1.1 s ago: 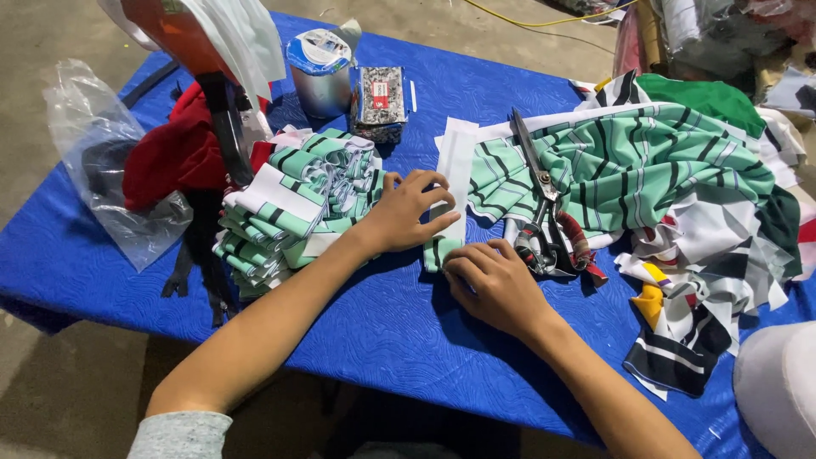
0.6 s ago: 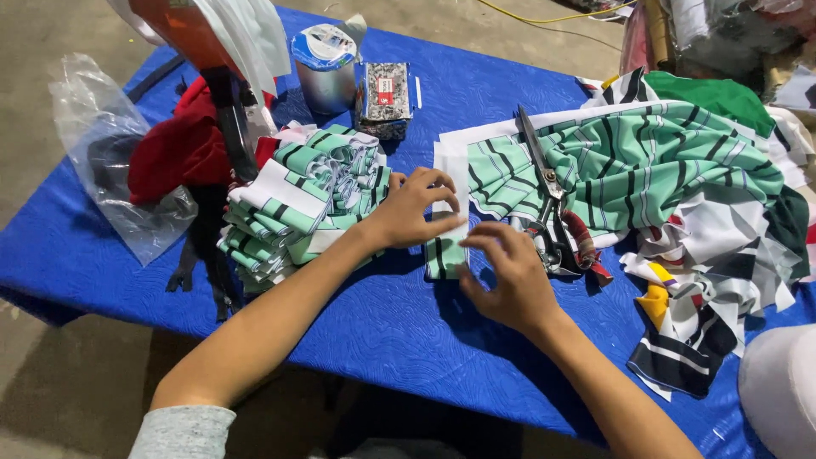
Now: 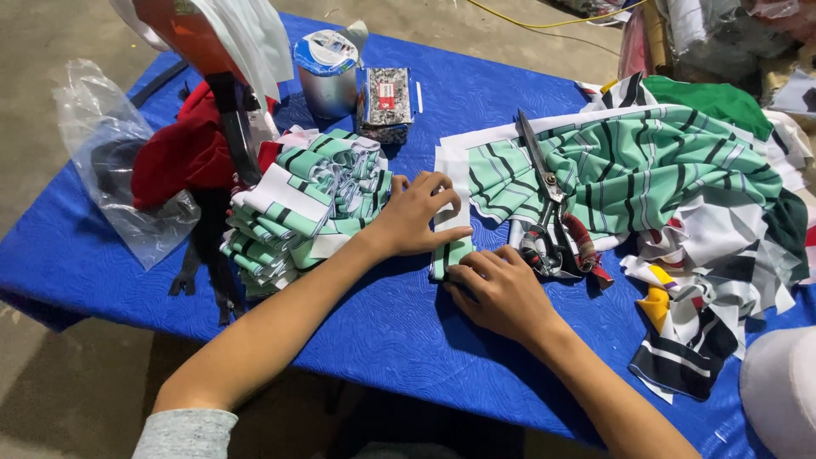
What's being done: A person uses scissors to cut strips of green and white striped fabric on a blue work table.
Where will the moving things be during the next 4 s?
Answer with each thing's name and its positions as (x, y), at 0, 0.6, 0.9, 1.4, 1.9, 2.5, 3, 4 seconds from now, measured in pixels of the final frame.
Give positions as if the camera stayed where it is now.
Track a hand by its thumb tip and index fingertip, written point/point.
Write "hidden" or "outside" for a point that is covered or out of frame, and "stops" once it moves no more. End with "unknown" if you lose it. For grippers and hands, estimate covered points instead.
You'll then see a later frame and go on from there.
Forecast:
narrow green and white striped fabric strip: (451, 240) (450, 241) (449, 240) (455, 248) (454, 245) (453, 251) (459, 252) (256, 191)
left hand: (470, 233)/(452, 214) (464, 210)/(453, 212) (459, 218)/(452, 209) (461, 198)/(456, 214) (463, 212)/(452, 220) (464, 240)/(451, 228) (449, 255)/(474, 229) (451, 223)/(467, 201)
right hand: (451, 285)/(454, 277) (469, 256)/(472, 231) (456, 278)/(455, 267) (473, 252)/(480, 222) (461, 279)/(462, 270) (472, 257)/(476, 235) (466, 265)/(468, 247) (270, 239)/(258, 212)

